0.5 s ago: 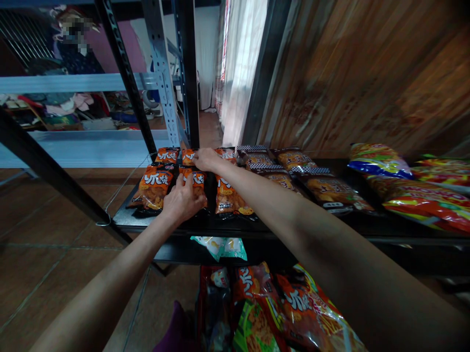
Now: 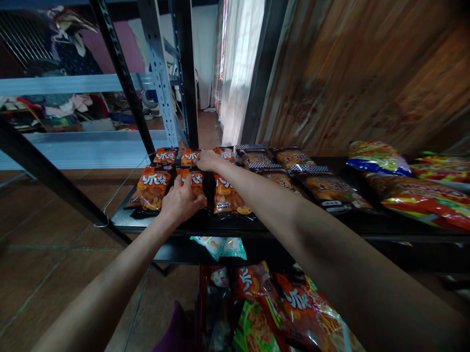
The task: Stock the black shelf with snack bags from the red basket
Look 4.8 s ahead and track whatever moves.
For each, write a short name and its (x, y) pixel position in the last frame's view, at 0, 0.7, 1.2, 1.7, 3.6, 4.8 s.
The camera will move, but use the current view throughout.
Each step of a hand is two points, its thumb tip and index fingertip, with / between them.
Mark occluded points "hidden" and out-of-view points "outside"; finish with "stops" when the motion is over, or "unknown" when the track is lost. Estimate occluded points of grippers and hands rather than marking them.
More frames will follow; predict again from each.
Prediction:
left hand: (201, 194)/(192, 177) (201, 194)/(192, 177) (201, 195)/(190, 176) (201, 196)/(192, 176) (248, 204)/(237, 182) (240, 203)/(233, 183)
right hand: (195, 161)/(199, 163) (194, 162)/(200, 163) (192, 162)/(196, 162) (195, 164)/(198, 165) (227, 159)/(226, 158) (224, 161)/(222, 157)

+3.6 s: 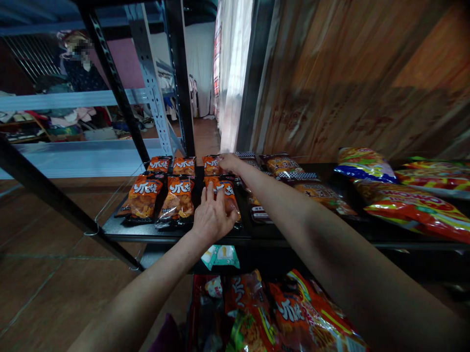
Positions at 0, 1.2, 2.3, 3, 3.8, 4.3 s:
orange snack bag: (222, 198) (219, 199) (215, 198) (213, 198) (214, 197) (212, 202)
left hand: (233, 211)/(223, 189) (226, 210)/(220, 190) (217, 210)/(217, 191) (215, 208)/(215, 189) (217, 208)/(216, 191) (194, 203)/(195, 192)
right hand: (217, 166)/(217, 165) (215, 169)/(214, 164) (220, 200)/(216, 189) (217, 201)/(212, 187) (219, 201)/(215, 190) (213, 208)/(209, 187)

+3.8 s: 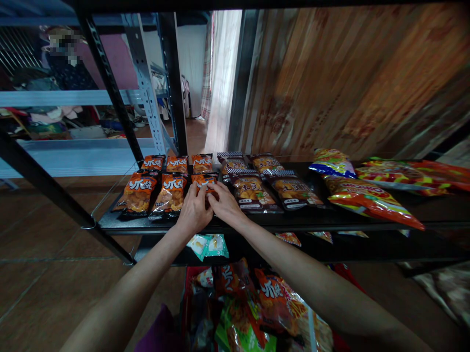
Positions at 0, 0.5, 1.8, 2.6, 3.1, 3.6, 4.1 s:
left hand: (208, 202)/(207, 186) (187, 196)/(188, 187) (164, 204)/(168, 191) (149, 186)/(138, 176) (152, 191)/(140, 179) (152, 181)/(146, 174) (153, 180)/(145, 174)
right hand: (210, 195)/(206, 185) (204, 199)/(200, 182) (168, 203)/(163, 195) (195, 202)/(193, 189) (198, 207)/(197, 192) (195, 198)/(196, 185) (198, 198)/(197, 185)

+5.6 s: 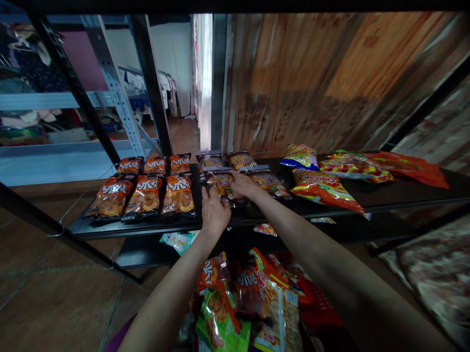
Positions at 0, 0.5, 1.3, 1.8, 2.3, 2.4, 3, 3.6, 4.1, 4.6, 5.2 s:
left hand: (221, 201)/(217, 189) (218, 204)/(216, 190) (220, 207)/(211, 191) (219, 206)/(210, 191) (223, 205)/(214, 188) (226, 204)/(216, 187) (230, 198)/(219, 182) stops
right hand: (230, 180)/(228, 175) (228, 180)/(230, 171) (225, 184)/(227, 176) (224, 183)/(226, 178) (223, 175)/(224, 168) (220, 169)/(221, 164) (215, 162)/(217, 161) (218, 165)/(216, 162) stops

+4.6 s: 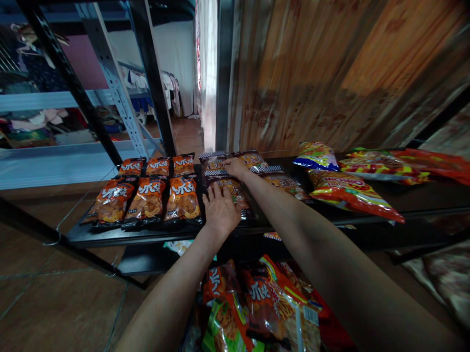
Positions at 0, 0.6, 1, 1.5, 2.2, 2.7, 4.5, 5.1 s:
brown checkered snack bag: (283, 185) (283, 185) (283, 185) (283, 185) (283, 185) (279, 187) (280, 193) (277, 192)
left hand: (237, 204)/(225, 188) (237, 203)/(224, 187) (236, 202)/(223, 187) (236, 203)/(224, 187) (240, 208)/(230, 191) (270, 189)/(261, 182) (275, 194)/(265, 181) (271, 193)/(265, 186)
right hand: (225, 170)/(221, 165) (227, 168)/(223, 164) (225, 168)/(221, 163) (239, 169)/(232, 166) (246, 186)/(240, 176) (284, 172)/(278, 163) (265, 167)/(267, 161) (262, 169)/(262, 165)

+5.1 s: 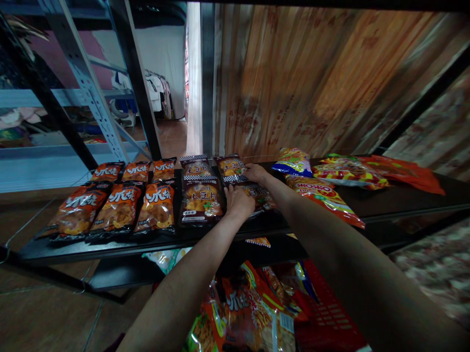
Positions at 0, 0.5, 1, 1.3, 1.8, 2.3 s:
left hand: (247, 198)/(243, 191) (245, 197)/(245, 190) (243, 195)/(243, 189) (243, 196)/(240, 188) (221, 285)/(232, 274) (194, 329)/(192, 325)

